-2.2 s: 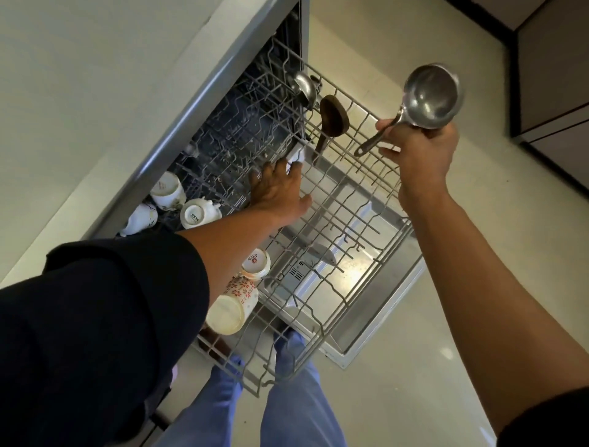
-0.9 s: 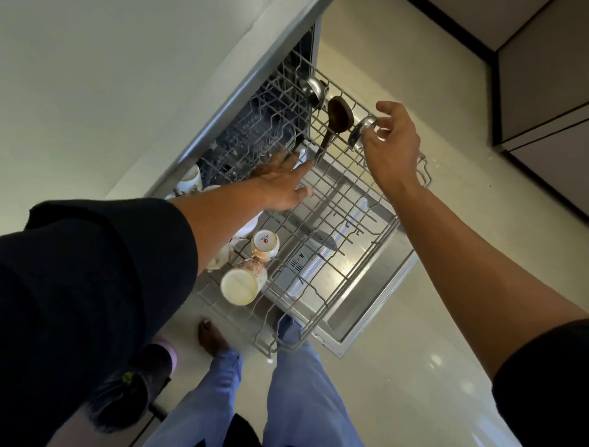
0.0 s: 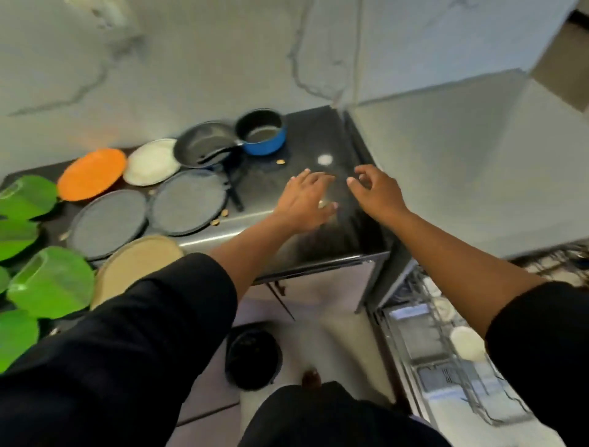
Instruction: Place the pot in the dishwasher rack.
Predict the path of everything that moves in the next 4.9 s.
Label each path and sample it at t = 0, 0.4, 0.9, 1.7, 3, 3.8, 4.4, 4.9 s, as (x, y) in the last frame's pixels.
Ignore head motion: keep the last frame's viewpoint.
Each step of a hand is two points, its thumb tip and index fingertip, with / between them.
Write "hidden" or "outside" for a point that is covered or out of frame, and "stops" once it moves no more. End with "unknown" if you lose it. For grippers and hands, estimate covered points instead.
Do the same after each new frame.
blue saucepan: (260, 132) (260, 132) (260, 132) (270, 123) (458, 137) outside (512, 261) (502, 260)
blue frying pan: (205, 145) (205, 145) (205, 145) (197, 140) (265, 111) stops
left hand: (335, 205)/(330, 177) (225, 203)/(213, 185) (222, 176)/(209, 171) (231, 175)/(233, 179) (523, 155)/(483, 165) outside (516, 247)/(503, 255) (505, 252)/(485, 257)
right hand: (347, 181)/(354, 173) (257, 187)/(264, 182) (232, 152)/(239, 159) (247, 137)/(246, 145) (475, 199)/(468, 209) outside (538, 291)/(539, 285) (521, 285)/(520, 284)

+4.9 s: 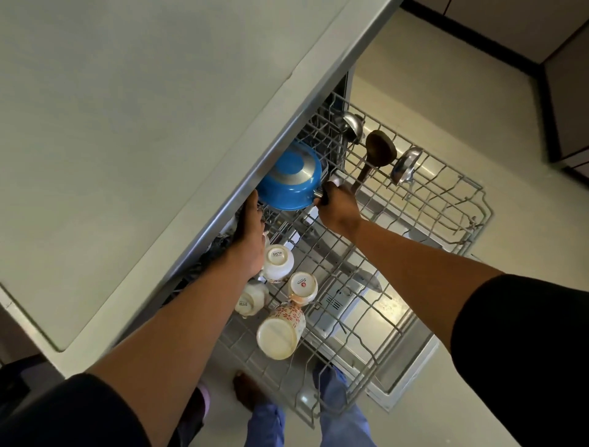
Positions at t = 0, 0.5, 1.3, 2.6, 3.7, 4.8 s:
left hand: (256, 191)/(257, 199) (286, 187)/(300, 195) unknown
right hand: (318, 198)/(321, 193) (314, 188)/(316, 177) unknown

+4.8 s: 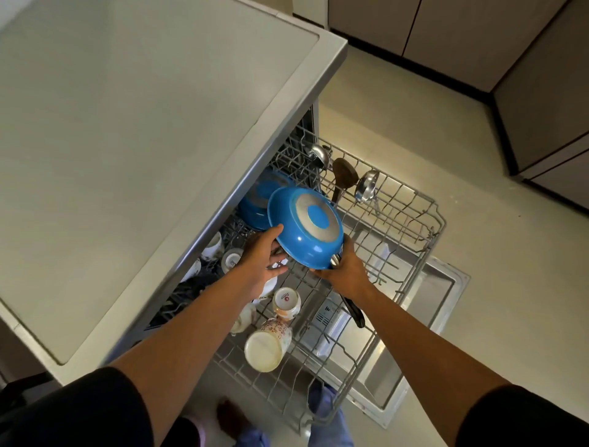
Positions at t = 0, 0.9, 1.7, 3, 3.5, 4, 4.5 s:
blue frying pan: (306, 227) (303, 231) (229, 192) stops
upper dishwasher wire rack: (308, 272) (308, 272) (308, 272) (298, 260) (265, 245) (252, 224) (249, 225)
left hand: (282, 227)/(285, 232) (290, 236)/(258, 216) (314, 281)/(347, 293) (313, 308)/(341, 316) (258, 287)/(293, 285) (212, 269)/(247, 246) (208, 255)/(231, 241)
right hand: (310, 266)/(336, 232) (321, 263)/(344, 234) (399, 190)/(403, 196) (388, 220)/(388, 245) (336, 195)/(331, 218) (295, 173)/(283, 188) (280, 172)/(269, 179)

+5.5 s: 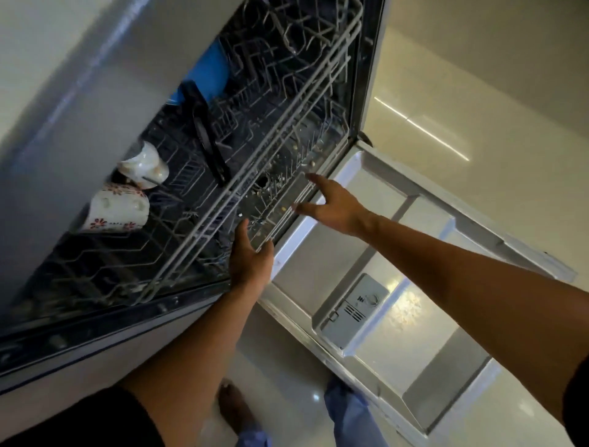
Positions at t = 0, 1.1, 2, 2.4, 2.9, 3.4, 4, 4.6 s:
lower dishwasher wire rack: (276, 189) (287, 193) (320, 228) (336, 240) (350, 253) (348, 247) (337, 238) (307, 253)
left hand: (267, 240)/(244, 220) (319, 251)/(315, 239) (417, 318)/(394, 295) (451, 348)/(425, 322) (475, 365)/(441, 335) (470, 359)/(441, 338) (453, 349)/(417, 313) outside/(545, 225)
right hand: (291, 203)/(307, 173) (339, 246)/(321, 211) (403, 289)/(397, 268) (437, 313)/(436, 298) (457, 332)/(455, 313) (452, 328)/(449, 313) (431, 305)/(426, 285) (484, 302)/(482, 170)

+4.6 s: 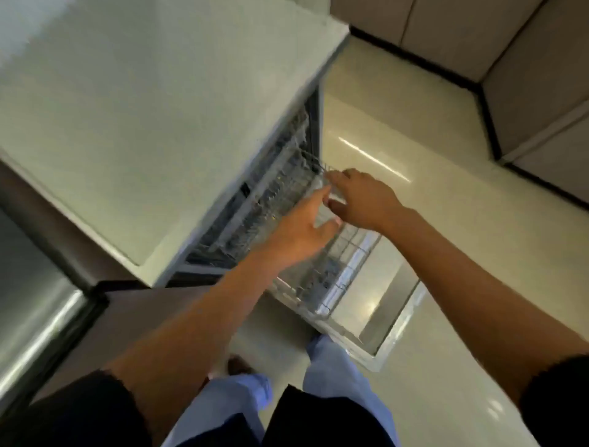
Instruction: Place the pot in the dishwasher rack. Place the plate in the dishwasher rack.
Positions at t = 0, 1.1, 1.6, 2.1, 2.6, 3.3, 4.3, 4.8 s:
grey speckled plate: hidden outside outside outside outside outside (336, 203) (316, 178)
left hand: (339, 218)/(332, 184) outside outside outside outside outside (303, 233)/(297, 210) (288, 241)/(288, 215)
right hand: (327, 202)/(329, 176) outside outside outside outside outside (351, 213)/(346, 213) (327, 184)/(324, 183)

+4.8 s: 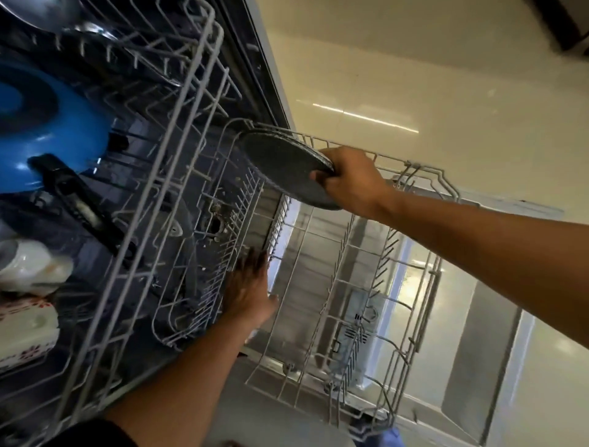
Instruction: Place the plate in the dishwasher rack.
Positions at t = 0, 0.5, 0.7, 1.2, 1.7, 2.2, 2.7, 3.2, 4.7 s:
grey speckled plate: (290, 168) (264, 156) (267, 161) (268, 165) (270, 172) stops
left hand: (277, 290)/(263, 245) (282, 289)/(267, 248) (283, 290)/(267, 248) (284, 283)/(266, 247) (363, 286)/(347, 255) unknown
right hand: (317, 174)/(311, 174) (294, 169)/(284, 159) (295, 170)/(287, 165) (301, 189)/(296, 175) (316, 182)/(306, 156) unknown

